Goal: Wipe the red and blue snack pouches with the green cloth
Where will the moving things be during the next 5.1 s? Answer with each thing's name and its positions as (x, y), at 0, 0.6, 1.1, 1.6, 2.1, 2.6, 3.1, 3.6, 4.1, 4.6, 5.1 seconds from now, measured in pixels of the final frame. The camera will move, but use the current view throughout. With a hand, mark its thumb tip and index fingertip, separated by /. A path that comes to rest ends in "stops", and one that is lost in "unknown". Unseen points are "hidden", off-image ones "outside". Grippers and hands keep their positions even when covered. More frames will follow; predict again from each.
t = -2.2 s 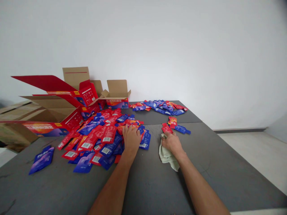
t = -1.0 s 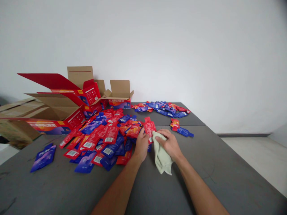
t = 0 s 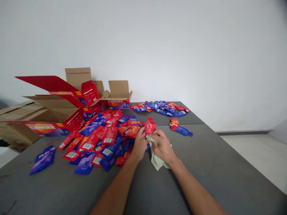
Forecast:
pale green cloth: (157, 158) (156, 154) (155, 154) (155, 155) (156, 163) (177, 155) (188, 163) stops
red snack pouch: (150, 129) (150, 130) (150, 133) (152, 132) (151, 130) (148, 130) (131, 123) hidden hidden hidden hidden
left hand: (151, 140)/(150, 128) (150, 134)/(150, 128) (147, 130)/(151, 127) (147, 129)/(154, 129) (142, 128)/(152, 127) (147, 131)/(149, 126) (134, 127)/(133, 121) (145, 144)/(148, 137) (150, 147)/(153, 141) (150, 115)/(150, 112) (149, 99)/(143, 97)
right hand: (154, 140)/(147, 136) (156, 135)/(154, 131) (156, 137)/(152, 131) (156, 140)/(148, 133) (153, 145)/(144, 140) (162, 140)/(159, 132) (149, 145)/(144, 135) (162, 154)/(162, 150) (165, 150)/(163, 145) (152, 114)/(152, 112) (158, 97)/(158, 97)

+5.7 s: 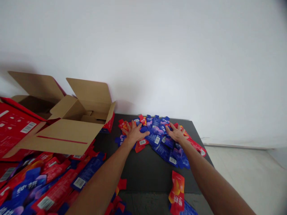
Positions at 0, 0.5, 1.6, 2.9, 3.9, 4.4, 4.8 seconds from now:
bunch of red and blue pouches: (159, 139) (161, 154) outside hidden hidden hidden hidden
left hand: (149, 133)/(141, 124) (155, 147)/(148, 136) (159, 207)/(154, 181) outside outside outside outside
right hand: (167, 126)/(171, 124) (172, 139)/(176, 137) (186, 204)/(186, 191) outside outside outside unknown

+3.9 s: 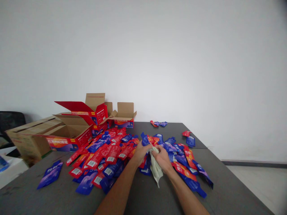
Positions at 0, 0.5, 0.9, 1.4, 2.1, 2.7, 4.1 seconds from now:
pale green cloth: (156, 168) (153, 167) (148, 171) (149, 176) (150, 174) (149, 171) (153, 165)
blue snack pouch: (145, 142) (140, 145) (139, 147) (144, 148) (146, 148) (143, 149) (146, 160)
left hand: (153, 144)/(150, 142) (145, 152)/(145, 149) (143, 150)/(144, 149) (146, 156)/(148, 147) (145, 159)/(147, 147) (143, 156)/(140, 144) (146, 152)/(148, 147)
right hand: (154, 152)/(154, 151) (154, 156)/(152, 149) (150, 161)/(148, 152) (147, 161)/(141, 155) (150, 161)/(143, 154) (151, 157)/(149, 149) (155, 155)/(150, 148)

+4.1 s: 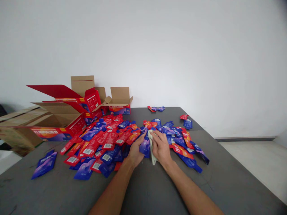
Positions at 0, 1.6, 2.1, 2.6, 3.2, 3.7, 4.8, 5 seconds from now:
pale green cloth: (152, 149) (165, 153) (165, 153) (165, 153) (165, 153) (165, 153) (157, 159) (156, 160)
bunch of red and blue pouches: (177, 140) (177, 140) (177, 140) (174, 136) (172, 139) (179, 143) (184, 146) (184, 146)
left hand: (145, 137)/(147, 132) (129, 141)/(133, 131) (126, 130)/(128, 124) (146, 121)/(146, 118) (158, 127)/(155, 125) (161, 136)/(161, 134) (144, 140)/(143, 138) (142, 139)/(141, 135)
right hand: (154, 139)/(149, 133) (135, 143)/(132, 129) (130, 134)/(129, 124) (149, 124)/(147, 123) (160, 128)/(161, 126) (167, 136)/(167, 134) unknown

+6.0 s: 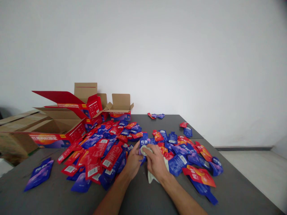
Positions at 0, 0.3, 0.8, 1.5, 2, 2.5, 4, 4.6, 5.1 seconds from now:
pale green cloth: (152, 171) (152, 170) (153, 167) (152, 179) (151, 178) (150, 171) (150, 179) (158, 175) (161, 174)
blue snack pouch: (144, 146) (145, 152) (146, 155) (139, 146) (143, 147) (141, 149) (146, 147) (140, 147) (134, 147)
left hand: (146, 157)/(144, 140) (146, 162)/(148, 142) (146, 163)/(150, 144) (142, 158)/(141, 138) (144, 158)/(144, 140) (141, 150)/(141, 140) (141, 150)/(144, 141) (136, 148)/(138, 144) (150, 149)/(152, 146)
right hand: (149, 155)/(142, 149) (152, 152)/(145, 146) (154, 149)/(150, 142) (146, 158)/(138, 154) (147, 158)/(138, 152) (150, 150)/(147, 144) (145, 157)/(139, 153) (155, 150)/(152, 147) (159, 149)/(157, 149)

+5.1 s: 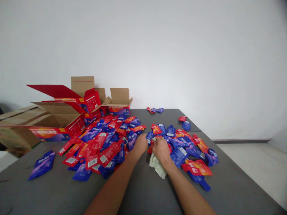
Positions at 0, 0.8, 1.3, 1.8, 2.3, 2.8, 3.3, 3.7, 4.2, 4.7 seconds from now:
pale green cloth: (157, 164) (151, 160) (151, 160) (150, 161) (151, 159) (148, 169) (150, 160) (147, 164) (147, 168) (152, 158)
blue snack pouch: (149, 137) (141, 138) (143, 141) (144, 144) (146, 147) (141, 137) (141, 142) (141, 141) (143, 136) (146, 146)
left hand: (147, 141)/(149, 139) (142, 144)/(142, 135) (142, 149)/(143, 133) (143, 153)/(147, 134) (144, 156)/(151, 137) (141, 148)/(140, 132) (141, 149)/(142, 133) (141, 141)/(138, 133) (142, 146)/(141, 132) (145, 153)/(150, 137)
right hand: (156, 142)/(154, 142) (149, 142)/(146, 137) (149, 142)/(146, 136) (150, 142)/(145, 137) (151, 140)/(148, 134) (142, 148)/(136, 143) (149, 140)/(146, 135) (147, 141)/(146, 138) (143, 147)/(138, 142) (152, 139)/(150, 133)

